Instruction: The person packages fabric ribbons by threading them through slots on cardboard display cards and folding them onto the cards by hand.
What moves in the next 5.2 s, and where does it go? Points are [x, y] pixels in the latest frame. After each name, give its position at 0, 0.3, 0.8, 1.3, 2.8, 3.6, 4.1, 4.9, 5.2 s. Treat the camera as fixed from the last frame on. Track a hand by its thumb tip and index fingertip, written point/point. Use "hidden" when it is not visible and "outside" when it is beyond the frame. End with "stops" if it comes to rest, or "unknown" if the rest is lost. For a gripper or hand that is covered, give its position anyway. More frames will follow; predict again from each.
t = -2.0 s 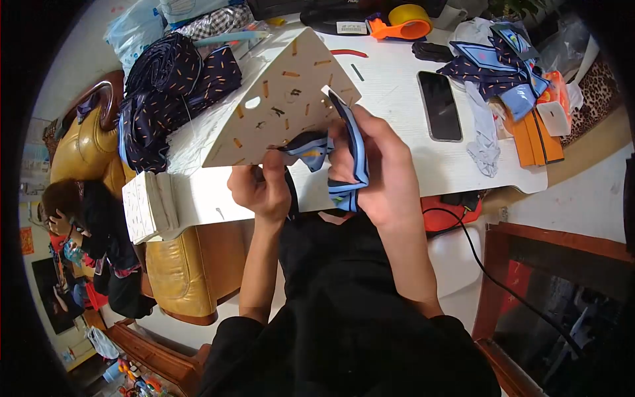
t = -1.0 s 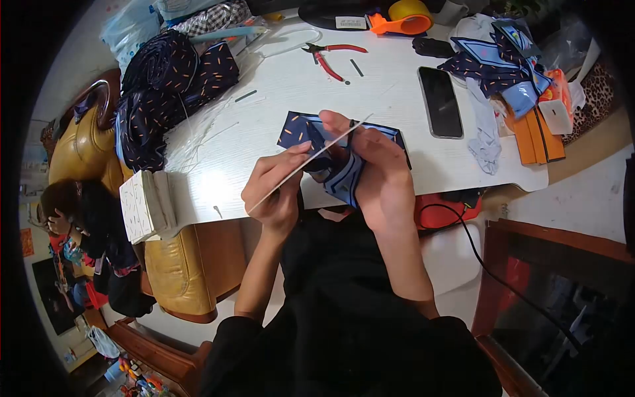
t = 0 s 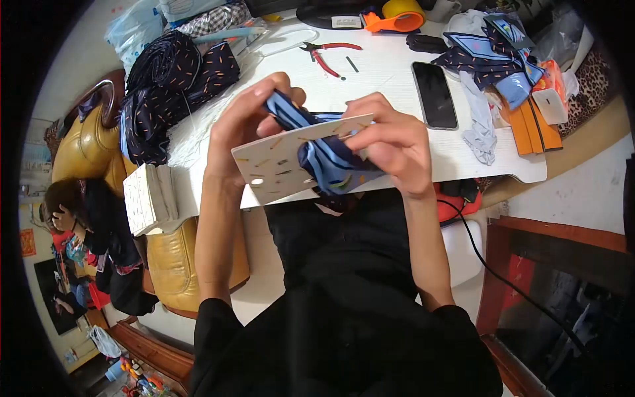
patterned white display card with dark green back: [298, 157] [272, 178] [293, 194] [310, 179] [300, 167] [280, 171] [296, 139] [328, 112] [331, 112]
navy and light blue patterned ribbon: [329, 159] [310, 187] [319, 174] [337, 153] [336, 165] [314, 166] [346, 130] [339, 114] [347, 118]
left hand: [261, 78]/[266, 112] [281, 74]/[281, 103] [298, 79]/[315, 98] [213, 75]/[217, 49] [293, 126]/[304, 127] [291, 124]/[300, 123] [235, 56]/[227, 56] [327, 128]/[319, 115] [335, 128]/[328, 109]
right hand: [366, 159]/[353, 149] [322, 185]/[333, 174] [340, 163]/[334, 159] [358, 124]/[349, 127] [338, 129]/[318, 148] [321, 163]/[318, 153] [359, 142]/[346, 128] [351, 123]/[356, 129] [360, 123]/[362, 127]

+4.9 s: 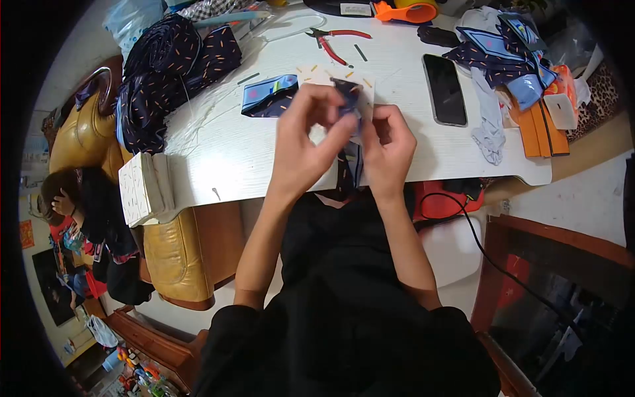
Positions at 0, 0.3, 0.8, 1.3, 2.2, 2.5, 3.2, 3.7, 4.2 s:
patterned white display card with dark green back: [335, 101] [338, 101] [348, 104] [343, 105] [339, 132] [350, 151] [339, 154] [333, 149] [327, 155]
navy and light blue patterned ribbon: [347, 104] [356, 109] [340, 103] [333, 113] [372, 127] [374, 137] [369, 140] [363, 139] [358, 154]
left hand: [335, 119]/[327, 105] [343, 119]/[336, 98] [324, 90]/[316, 90] [326, 106]/[309, 107] [341, 115]/[342, 96] [343, 124]/[344, 112] [342, 124]/[341, 125] [342, 125]/[343, 122] [328, 113]/[334, 126]
right hand: [360, 114]/[365, 121] [370, 115]/[371, 120] [369, 114]/[374, 120] [364, 118]/[372, 119] [402, 104]/[404, 88] [369, 130]/[371, 121] [364, 134]/[364, 123] [365, 131]/[368, 119] [359, 126]/[360, 134]

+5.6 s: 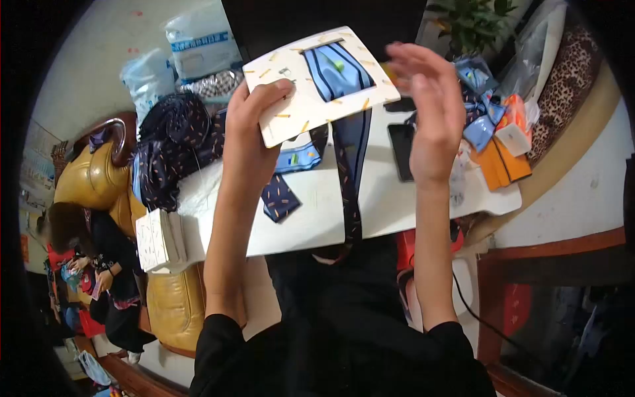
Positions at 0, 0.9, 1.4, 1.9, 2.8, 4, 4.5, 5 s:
navy and light blue patterned ribbon: [337, 74] outside hidden hidden [391, 18] [422, 34] [433, 40] [404, 57]
left hand: [294, 110]/[293, 79] outside unknown

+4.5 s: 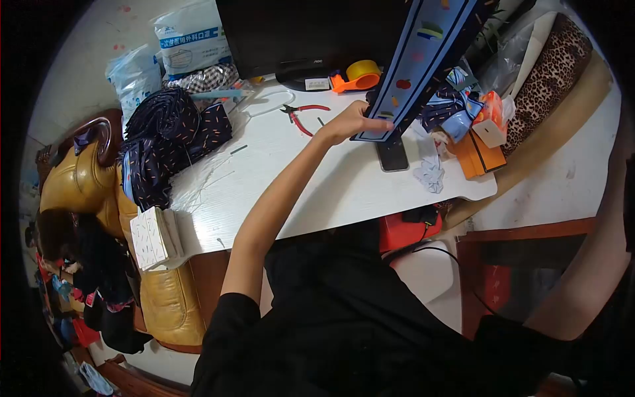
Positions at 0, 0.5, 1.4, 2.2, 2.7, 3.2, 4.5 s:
patterned white display card with dark green back: hidden hidden outside [301, 159] hidden hidden [361, 139]
navy and light blue patterned ribbon: [422, 55] [390, 74] [341, 108] [244, 153] [301, 149] [310, 158] [299, 157]

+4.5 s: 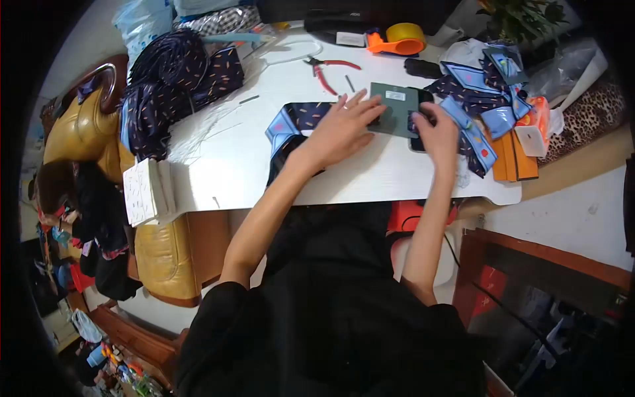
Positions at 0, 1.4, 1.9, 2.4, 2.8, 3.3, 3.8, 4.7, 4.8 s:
patterned white display card with dark green back: [393, 109] [341, 119] [351, 121] [349, 114] [351, 119] [349, 122] [349, 123] [362, 134] [374, 160]
navy and light blue patterned ribbon: [317, 116] [326, 133] [326, 133] [319, 139] [323, 148] [325, 152] [325, 153] [325, 159] [364, 143]
thin clear plastic zip tie: hidden [316, 142] [371, 126] [354, 133] [357, 125] [357, 124] [360, 126] hidden hidden
left hand: [367, 137]/[379, 107] [284, 146]/[290, 139] [328, 120]/[332, 102] [330, 85]/[336, 98] [334, 87]/[351, 107] [331, 96]/[350, 110] [334, 96]/[348, 107] [348, 117]/[358, 125] [357, 134]/[366, 138]
right hand: [418, 116]/[426, 108] [337, 148]/[327, 160] [369, 127]/[362, 129] [352, 135]/[352, 134] [356, 133]/[357, 130] [359, 132]/[359, 132] [362, 136]/[361, 136] [355, 160]/[356, 160] [356, 158]/[361, 146]

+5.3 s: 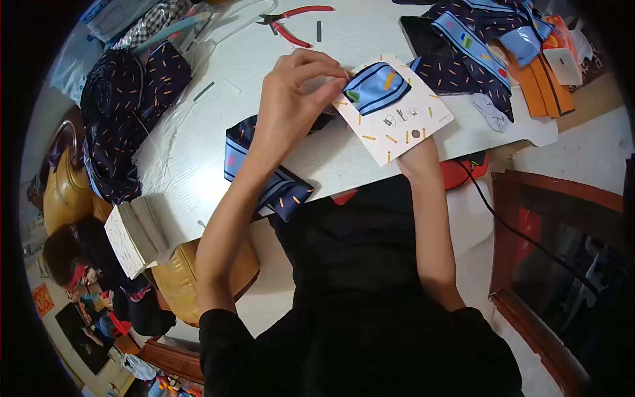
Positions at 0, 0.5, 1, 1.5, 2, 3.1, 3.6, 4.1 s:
patterned white display card with dark green back: [393, 109] [387, 107] [393, 107] [388, 106] [389, 106] [336, 51] stops
navy and light blue patterned ribbon: [377, 87] [370, 85] [374, 83] [371, 77] [371, 78] [321, 119] [327, 115] [327, 117]
left hand: [340, 83]/[344, 72] [337, 71]/[343, 57] [349, 115]/[367, 108] [339, 105]/[351, 97] [336, 103]/[349, 95] [326, 74]/[298, 21] [332, 80]/[338, 67] [330, 79]/[339, 69]
right hand: [392, 104]/[386, 82] [370, 111]/[376, 86] [365, 110]/[370, 87] [361, 111]/[371, 86] [364, 112]/[369, 89] [347, 83]/[347, 75] [353, 83]/[345, 83] [348, 80]/[344, 86]

